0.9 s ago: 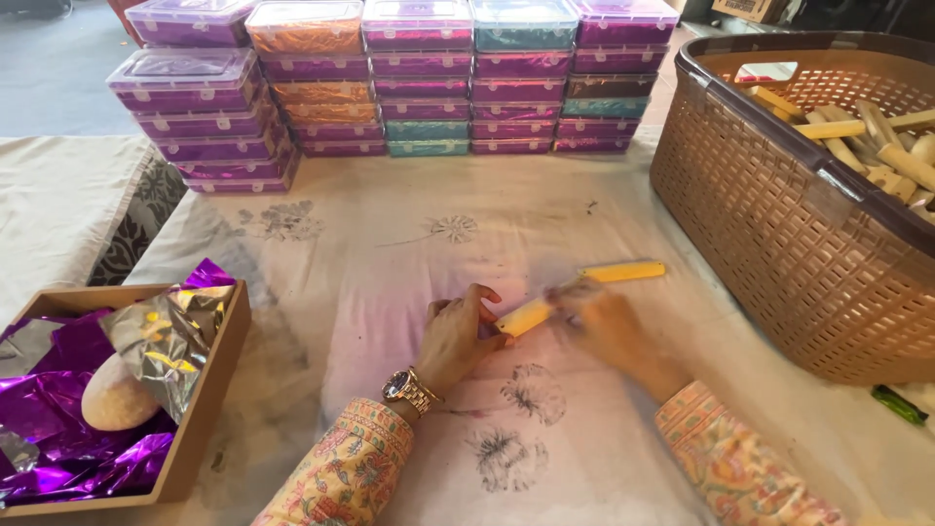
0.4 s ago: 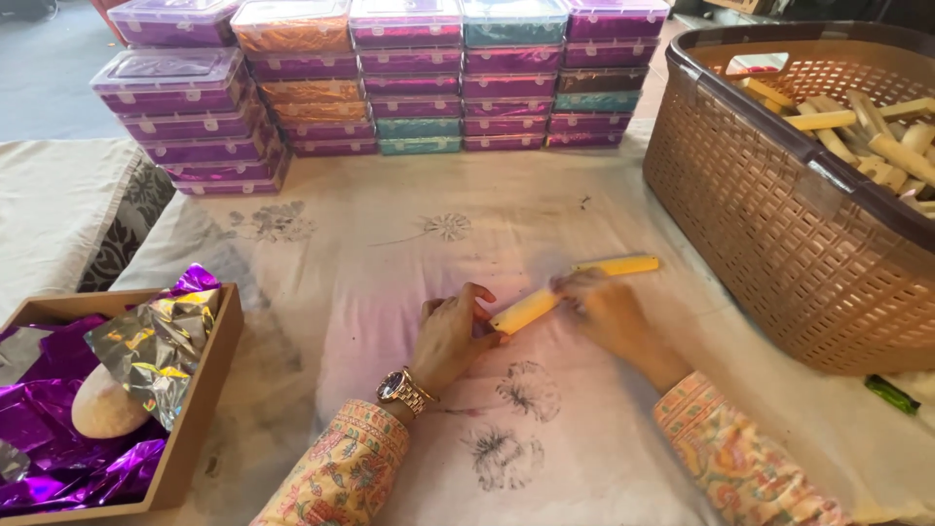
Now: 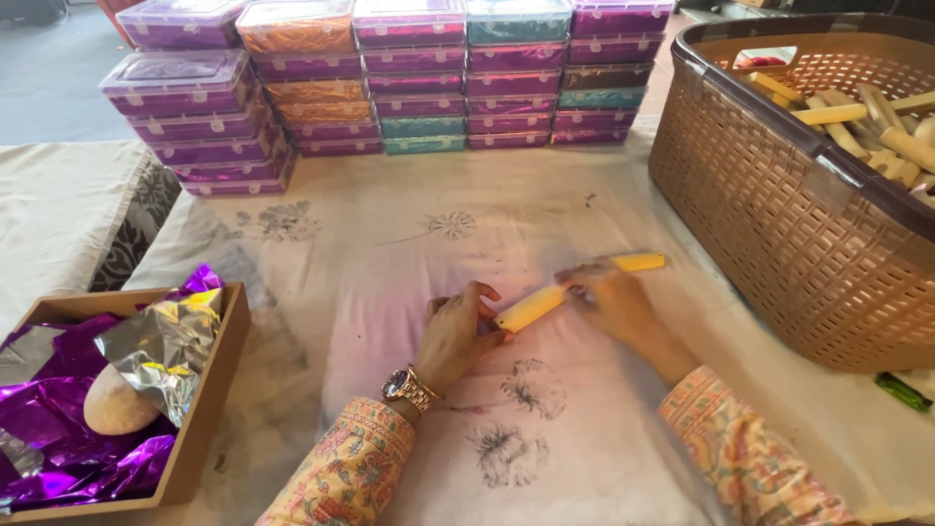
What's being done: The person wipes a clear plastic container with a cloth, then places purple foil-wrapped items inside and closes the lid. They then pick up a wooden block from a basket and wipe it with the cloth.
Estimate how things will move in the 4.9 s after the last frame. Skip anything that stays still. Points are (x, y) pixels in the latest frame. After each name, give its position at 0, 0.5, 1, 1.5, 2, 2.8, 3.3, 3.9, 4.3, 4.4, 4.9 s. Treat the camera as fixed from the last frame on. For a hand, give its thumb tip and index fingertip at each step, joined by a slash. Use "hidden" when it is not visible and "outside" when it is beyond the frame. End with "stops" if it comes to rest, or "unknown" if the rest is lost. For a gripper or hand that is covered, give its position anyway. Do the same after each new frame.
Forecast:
small pale pink cloth: (574, 286) (555, 296) (524, 314) (508, 319) (513, 320) (572, 283) (527, 294) (542, 284) (565, 280) (555, 287) (567, 279)
left hand: (512, 337)/(494, 300) (512, 338)/(494, 300) (512, 337)/(494, 301) (510, 338)/(493, 301) (511, 340)/(493, 301) (511, 337)/(493, 301) (498, 318)/(494, 300) (510, 335)/(504, 304) stops
right hand: (572, 297)/(559, 283) (553, 312)/(543, 296) (534, 329)/(519, 311) (518, 340)/(506, 322) (528, 337)/(514, 320) (568, 295)/(561, 281) (543, 308)/(527, 288) (544, 323)/(527, 299) (564, 297)/(555, 280) (555, 308)/(544, 291) (566, 300)/(560, 282)

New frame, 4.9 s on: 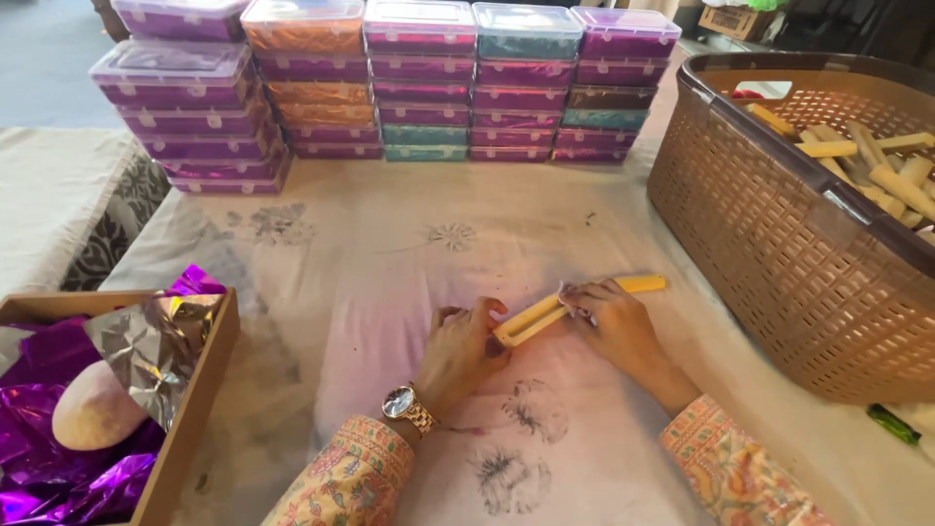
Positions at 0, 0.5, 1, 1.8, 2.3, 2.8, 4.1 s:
small pale pink cloth: (571, 298) (572, 294) (560, 299) (512, 322) (588, 246) (647, 241) (647, 241)
flat yellow wooden strip: (628, 283) (628, 283) (628, 283) (628, 283) (628, 283) (604, 278) (531, 321)
left hand: (509, 349)/(500, 310) (507, 348)/(499, 311) (504, 348)/(495, 309) (499, 339)/(492, 327) (496, 336)/(490, 322) (490, 330)/(495, 308) (500, 343)/(497, 318)
right hand: (569, 319)/(564, 300) (573, 310)/(562, 292) (566, 316)/(551, 295) (528, 347)/(510, 324) (592, 254)/(583, 248) (603, 290)/(593, 267) (553, 329)/(536, 305)

